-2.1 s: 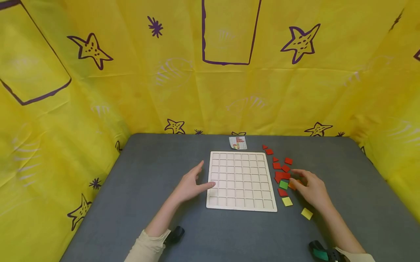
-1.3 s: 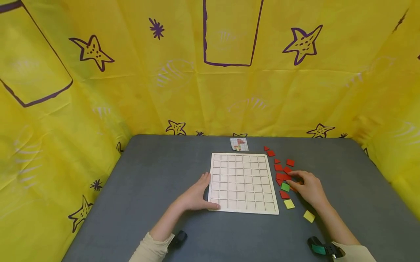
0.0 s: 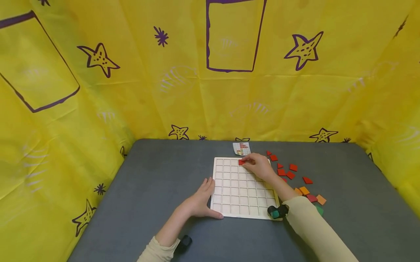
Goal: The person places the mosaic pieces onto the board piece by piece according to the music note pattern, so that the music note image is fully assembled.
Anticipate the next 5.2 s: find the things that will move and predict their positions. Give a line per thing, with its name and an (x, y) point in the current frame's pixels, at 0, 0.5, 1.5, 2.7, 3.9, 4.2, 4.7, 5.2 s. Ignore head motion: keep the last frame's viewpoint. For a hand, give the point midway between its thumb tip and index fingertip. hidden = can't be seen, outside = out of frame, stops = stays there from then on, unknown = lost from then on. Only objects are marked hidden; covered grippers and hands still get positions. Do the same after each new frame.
red triangle tile: (280, 166) (280, 166) (280, 166) (251, 161) (248, 163) stops
right hand: (241, 164) (255, 158) (278, 165) (248, 164) (258, 162) (275, 169) (283, 181) (283, 181)

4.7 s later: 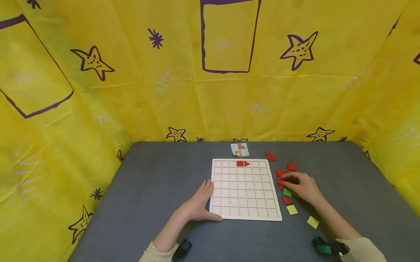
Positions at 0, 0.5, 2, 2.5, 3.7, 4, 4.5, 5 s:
red square tile: (281, 181) (281, 179) (241, 170) stops
red square tile: (280, 172) (280, 172) (280, 172) (280, 172) (280, 172) (278, 171) (257, 171) (248, 170)
right hand: (281, 181) (282, 181) (241, 173) (247, 170) (281, 174) (278, 173) (257, 174) (248, 173)

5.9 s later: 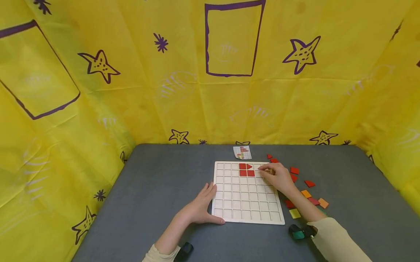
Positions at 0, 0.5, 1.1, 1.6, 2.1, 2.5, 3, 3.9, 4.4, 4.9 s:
red triangle tile: (269, 156) (269, 156) (269, 156) (269, 157) (260, 167) (258, 173) stops
right hand: (258, 173) (273, 165) (269, 158) (268, 158) (258, 169) (256, 176) (255, 175) (290, 177) stops

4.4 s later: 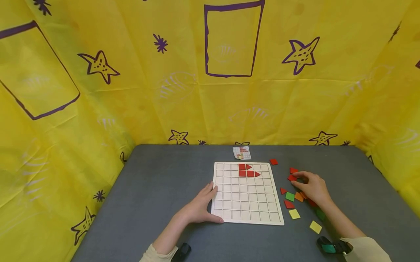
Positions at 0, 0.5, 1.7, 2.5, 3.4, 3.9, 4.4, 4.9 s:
red square tile: (292, 178) (290, 177) (254, 178) (243, 180) stops
right hand: (292, 180) (290, 179) (253, 179) (242, 184) (267, 172) (293, 169) stops

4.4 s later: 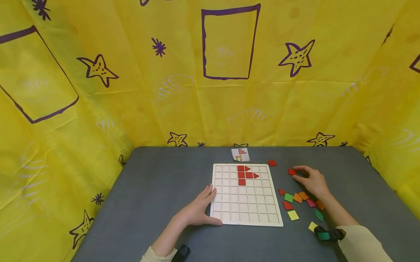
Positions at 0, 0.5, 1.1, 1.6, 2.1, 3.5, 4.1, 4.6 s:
red square tile: (292, 172) (289, 171) (263, 175) (252, 182) stops
right hand: (293, 173) (290, 172) (264, 177) (251, 184) (250, 186) (273, 163) stops

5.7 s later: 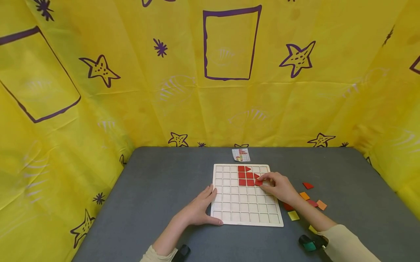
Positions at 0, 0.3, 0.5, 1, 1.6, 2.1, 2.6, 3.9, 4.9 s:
red triangle tile: (282, 192) (282, 192) (282, 192) (282, 192) (282, 192) (282, 192) (282, 192) (271, 183) (266, 182)
right hand: (258, 185) (258, 185) (258, 185) (258, 186) (259, 187) (278, 176) (281, 192) (269, 186) (265, 185)

